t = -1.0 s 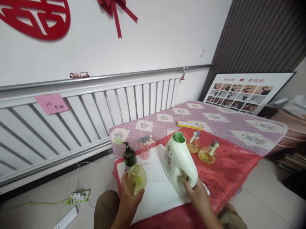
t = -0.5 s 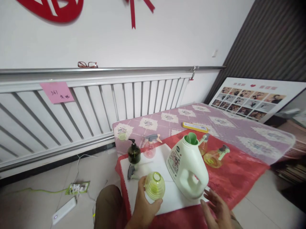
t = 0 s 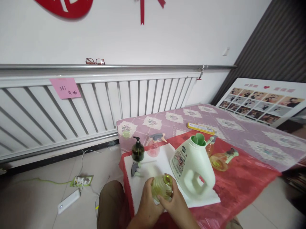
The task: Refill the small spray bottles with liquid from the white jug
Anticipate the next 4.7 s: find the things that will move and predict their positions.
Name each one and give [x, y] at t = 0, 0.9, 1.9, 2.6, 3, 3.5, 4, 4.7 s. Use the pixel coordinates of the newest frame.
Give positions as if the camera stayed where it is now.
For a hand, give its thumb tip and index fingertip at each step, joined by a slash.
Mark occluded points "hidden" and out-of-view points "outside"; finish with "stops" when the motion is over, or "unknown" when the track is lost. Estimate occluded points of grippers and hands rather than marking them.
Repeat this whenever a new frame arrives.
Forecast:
yellow-green ribbed spray bottle: [162, 188] [158, 174] [158, 174] [158, 174] [158, 171] [158, 171] [158, 175] hidden
gray trigger spray head: [135, 169] hidden [154, 156] [171, 134] [164, 141] [160, 154] [160, 161] [162, 161]
right hand: [160, 194]/[166, 175] [169, 190]/[173, 176] [165, 162]/[161, 151] [172, 141]/[174, 141] [165, 148]/[166, 148] [160, 159]/[161, 160] [160, 167]/[159, 165] [159, 168]/[159, 159]

